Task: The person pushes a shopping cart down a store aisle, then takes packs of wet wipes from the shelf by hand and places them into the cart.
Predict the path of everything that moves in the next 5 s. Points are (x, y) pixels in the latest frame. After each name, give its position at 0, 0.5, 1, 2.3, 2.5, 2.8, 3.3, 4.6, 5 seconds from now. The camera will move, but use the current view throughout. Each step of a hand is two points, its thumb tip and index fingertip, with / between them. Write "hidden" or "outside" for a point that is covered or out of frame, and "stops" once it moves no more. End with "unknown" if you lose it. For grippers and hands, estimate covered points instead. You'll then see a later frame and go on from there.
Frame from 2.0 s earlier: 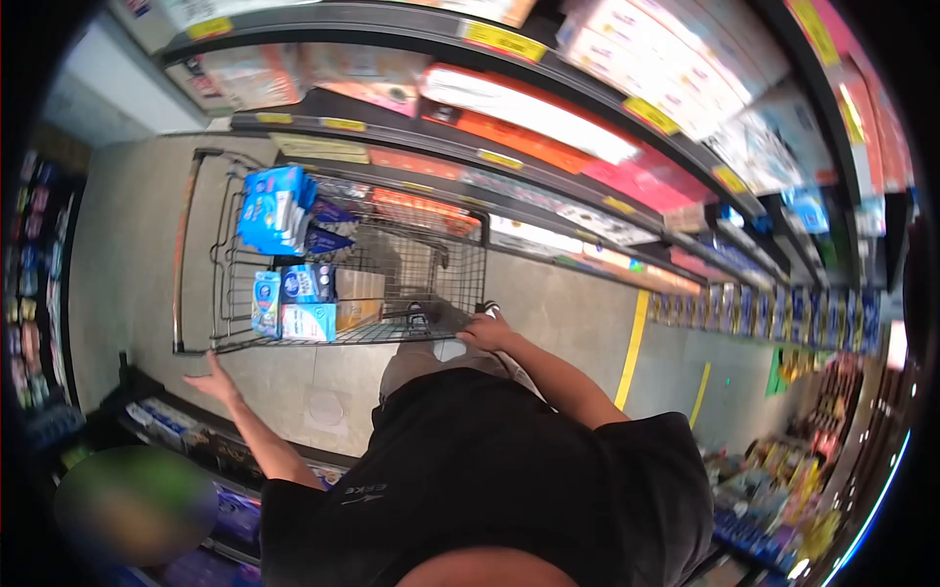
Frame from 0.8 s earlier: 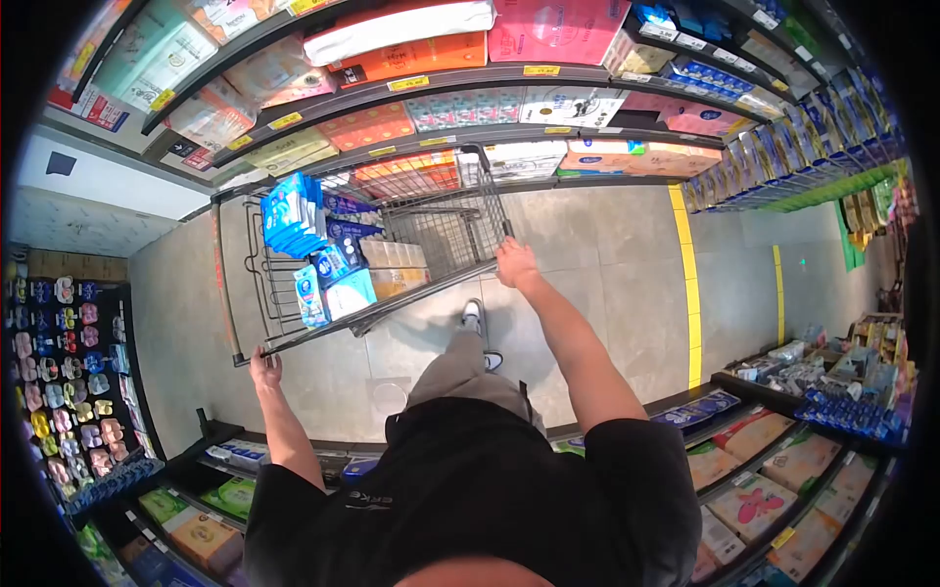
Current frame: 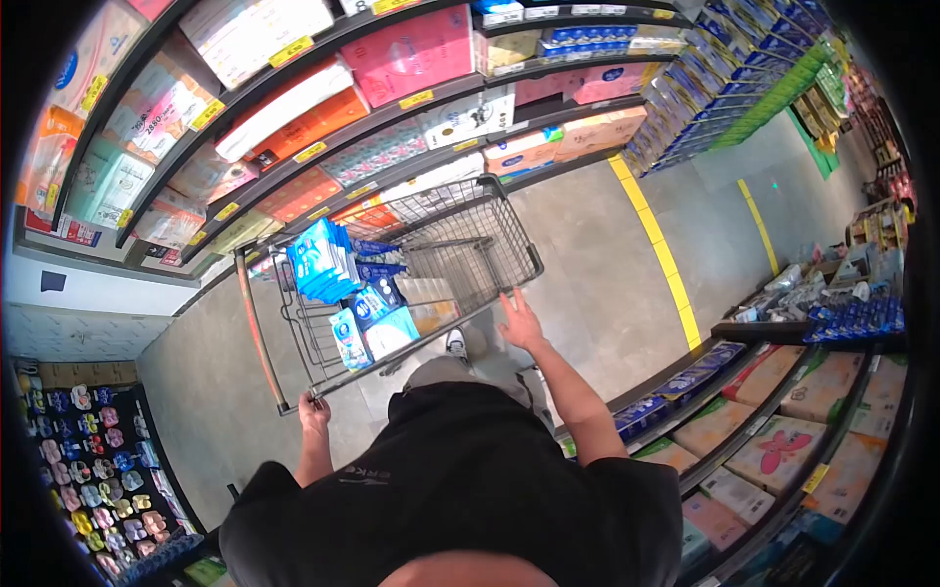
wire shopping cart: (399, 279) (450, 252) (502, 223) (546, 194) (541, 188) (541, 186) stops
dark blue wipes pack: (376, 301) (376, 301) (376, 301) (376, 301) (376, 301) (376, 301) (546, 203) (568, 176) (597, 81)
left hand: (306, 390)/(306, 394) (359, 358)/(359, 363) (423, 322)/(421, 322) (502, 274)/(491, 289) (505, 277)/(483, 290) (507, 275)/(474, 296) (536, 227)/(516, 232) (556, 192)/(558, 203) (581, 188)/(575, 194)
right hand: (500, 327)/(504, 295) (574, 321)/(582, 297) (637, 248)/(636, 252) (686, 178)/(686, 186) (666, 158)/(668, 165) (606, 162)/(593, 145) (588, 186)/(562, 163) (583, 156)/(585, 156) (615, 80)/(615, 80)

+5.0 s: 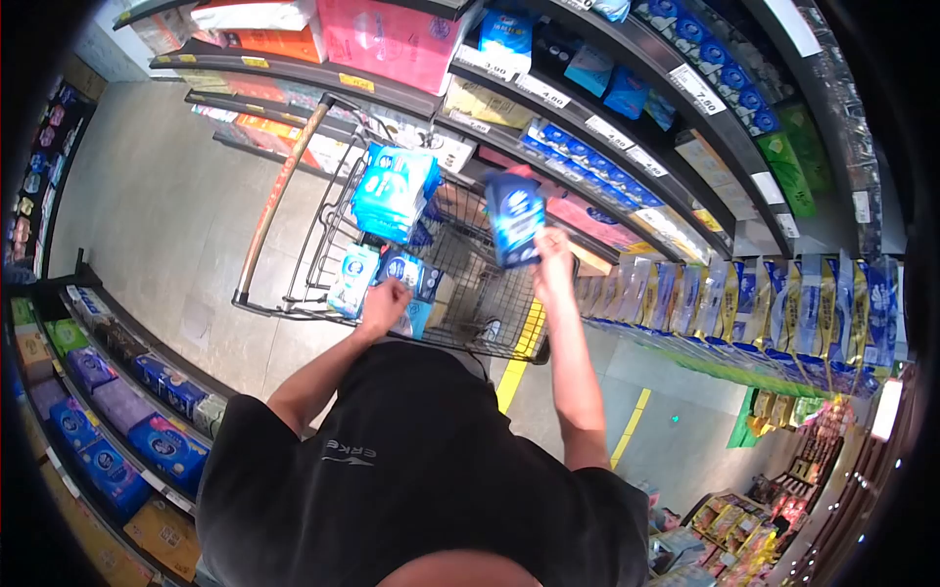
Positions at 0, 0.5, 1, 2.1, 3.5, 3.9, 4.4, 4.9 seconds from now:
dark blue wipes pack: (515, 219) (582, 70) (563, 60) (560, 55) hidden hidden hidden hidden
dark blue wipes pack: (408, 274) (415, 277) (412, 279) (429, 278) (563, 57) (558, 59) stops
left hand: (409, 294)/(401, 293) (420, 304)/(423, 264) (419, 305)/(423, 262) (374, 284)/(371, 264) (351, 311)/(354, 306) (340, 331)/(343, 327) (347, 342)/(349, 337) (369, 352)/(369, 344)
right hand: (538, 233)/(540, 234) (613, 60)/(615, 59) (573, 60)/(580, 53) (446, 284)/(453, 269) (504, 56)/(527, 33) (523, 37)/(538, 20) (514, 17)/(523, 5) (487, 176)/(479, 158)

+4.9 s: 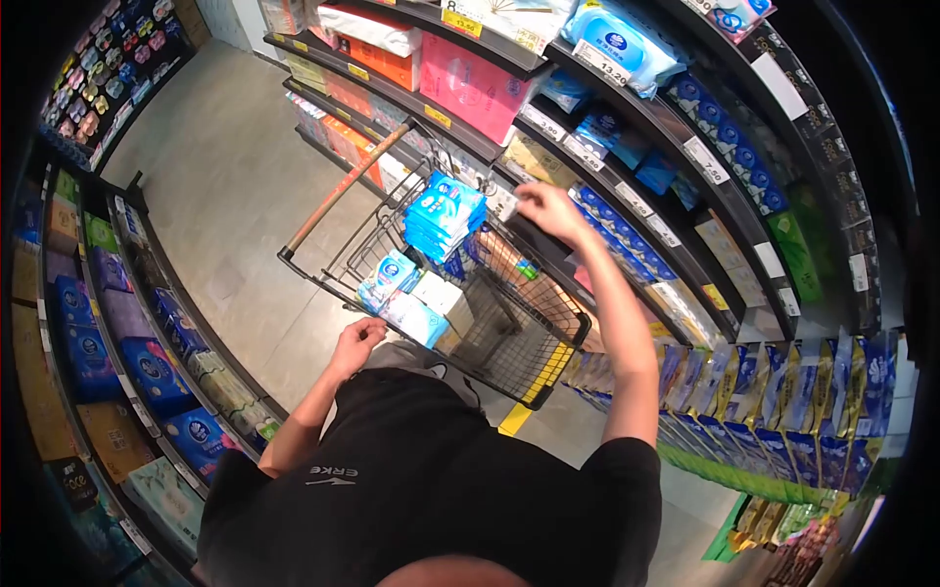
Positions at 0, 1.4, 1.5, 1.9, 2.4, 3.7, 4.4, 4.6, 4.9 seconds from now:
bright blue wipes pack: (438, 223) (435, 215) (439, 214) (462, 198) (570, 99) (543, 94) hidden hidden hidden
bright blue wipes pack: hidden hidden hidden (424, 221) (437, 225) (451, 198) (560, 104) stops
left hand: (382, 331)/(384, 326) (430, 225)/(426, 228) (431, 223)/(426, 226) (429, 219)/(427, 225) (430, 230)/(425, 227) (423, 202)/(425, 196) (406, 224)/(415, 225) (397, 223)/(409, 224) (399, 236)/(411, 235)
right hand: (521, 206)/(519, 193) (444, 223)/(462, 222) (447, 219)/(463, 222) (477, 207)/(479, 200) (572, 111)/(602, 108) (457, 197)/(459, 195) (561, 91)/(566, 96) (564, 83)/(586, 83) (555, 99)/(592, 99)

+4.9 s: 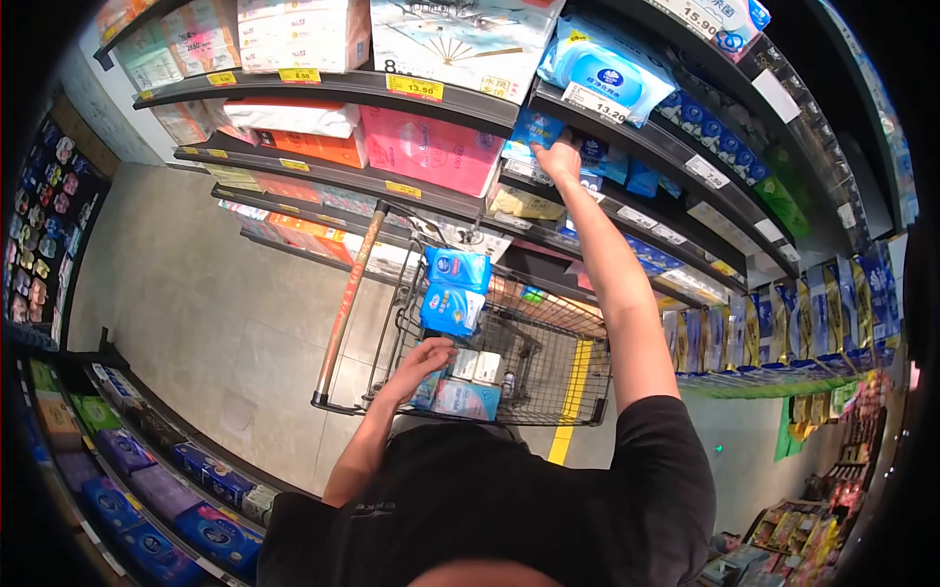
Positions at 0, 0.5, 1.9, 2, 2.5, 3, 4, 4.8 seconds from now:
bright blue wipes pack: (451, 310) (451, 310) (447, 319) (448, 319) (514, 252) (532, 140) stops
bright blue wipes pack: hidden hidden hidden hidden (450, 311) (448, 311) (450, 311) (480, 330)
left hand: (445, 353)/(452, 343) (431, 358)/(438, 350) (442, 333)/(444, 333) (443, 335)/(446, 336) (456, 321)/(457, 336) (453, 324)/(454, 331) (455, 319)/(458, 325) (474, 343)/(472, 351)
right hand: (535, 142)/(569, 128) (523, 143)/(559, 130) (452, 324)/(466, 306) (451, 326)/(466, 308) (528, 256)/(523, 252) (541, 138)/(551, 132) (538, 155)/(556, 149) (484, 330)/(483, 325)

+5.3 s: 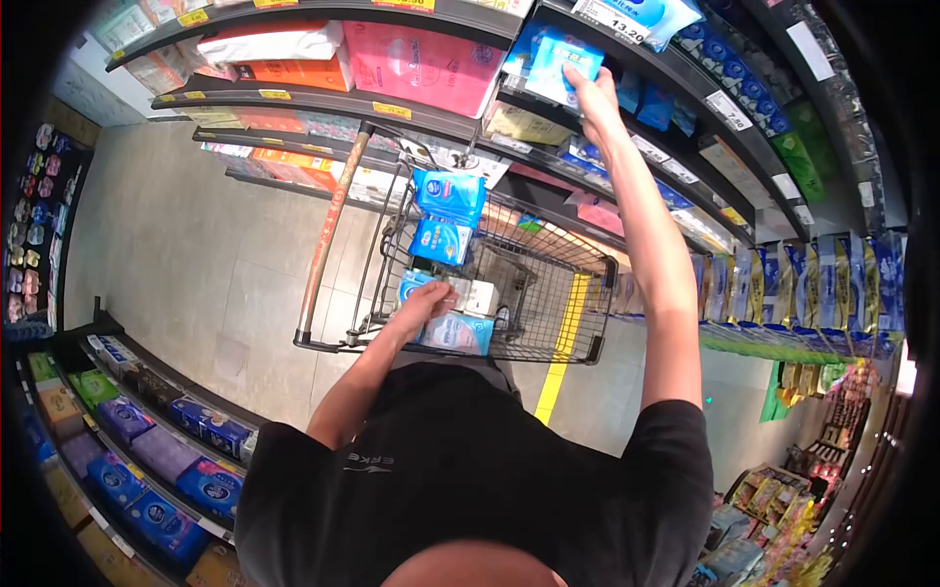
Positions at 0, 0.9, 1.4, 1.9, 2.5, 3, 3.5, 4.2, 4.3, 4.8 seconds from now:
bright blue wipes pack: (562, 70) (538, 57) (537, 58) (537, 58) (537, 58) (537, 58) hidden hidden hidden hidden
bright blue wipes pack: (441, 241) (441, 241) (441, 241) (440, 241) (462, 279) (514, 271) (554, 62) (539, 62) (540, 61) (538, 69)
left hand: (446, 284)/(454, 290) (437, 285)/(444, 289) (425, 281)/(434, 287) (423, 288)/(431, 293) (456, 281)/(462, 280) (479, 296)/(474, 309) (459, 305)/(460, 309) (454, 300)/(456, 300) (456, 303)/(460, 303) (437, 313)/(438, 325)
right hand: (566, 70)/(574, 70) (525, 71)/(561, 75) (549, 63)/(583, 61) (450, 249)/(468, 246) (481, 298)/(480, 292) (522, 282)/(527, 267) (560, 67)/(569, 63) (541, 71)/(560, 56) (535, 68)/(559, 57) (540, 74)/(564, 73)

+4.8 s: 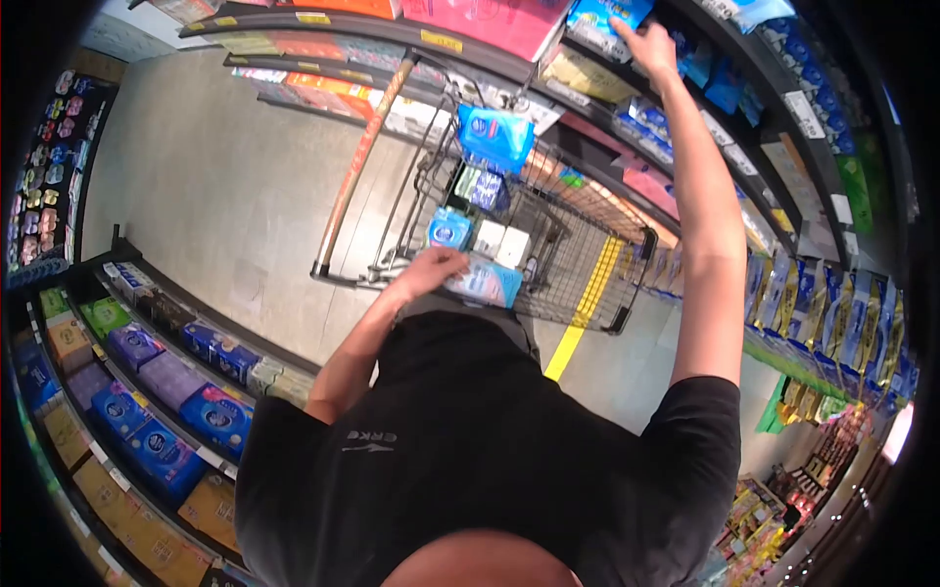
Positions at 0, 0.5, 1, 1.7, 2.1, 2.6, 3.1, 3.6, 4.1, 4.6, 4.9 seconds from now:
pale blue and white wipes pack: (486, 282) (486, 282) (491, 283) (519, 287) (553, 293) (710, 154) (698, 70) (687, 66) (700, 71) stops
left hand: (467, 260)/(466, 272) (448, 282)/(443, 281) (458, 286)/(444, 270) (503, 291)/(490, 293) (532, 288)/(530, 294) (540, 293)/(540, 282) (499, 320)/(503, 311) (513, 313)/(514, 307) (467, 283)/(457, 273) (442, 279)/(434, 265) (446, 281)/(436, 267)
right hand: (610, 26)/(635, 30) (538, 215)/(539, 210) (509, 281)/(519, 264) (535, 291)/(538, 287) (578, 302)/(572, 296) (718, 170)/(713, 158) (714, 72)/(727, 62) (703, 74)/(716, 72) (534, 212)/(532, 200) (449, 247)/(451, 249) (446, 241)/(452, 243)

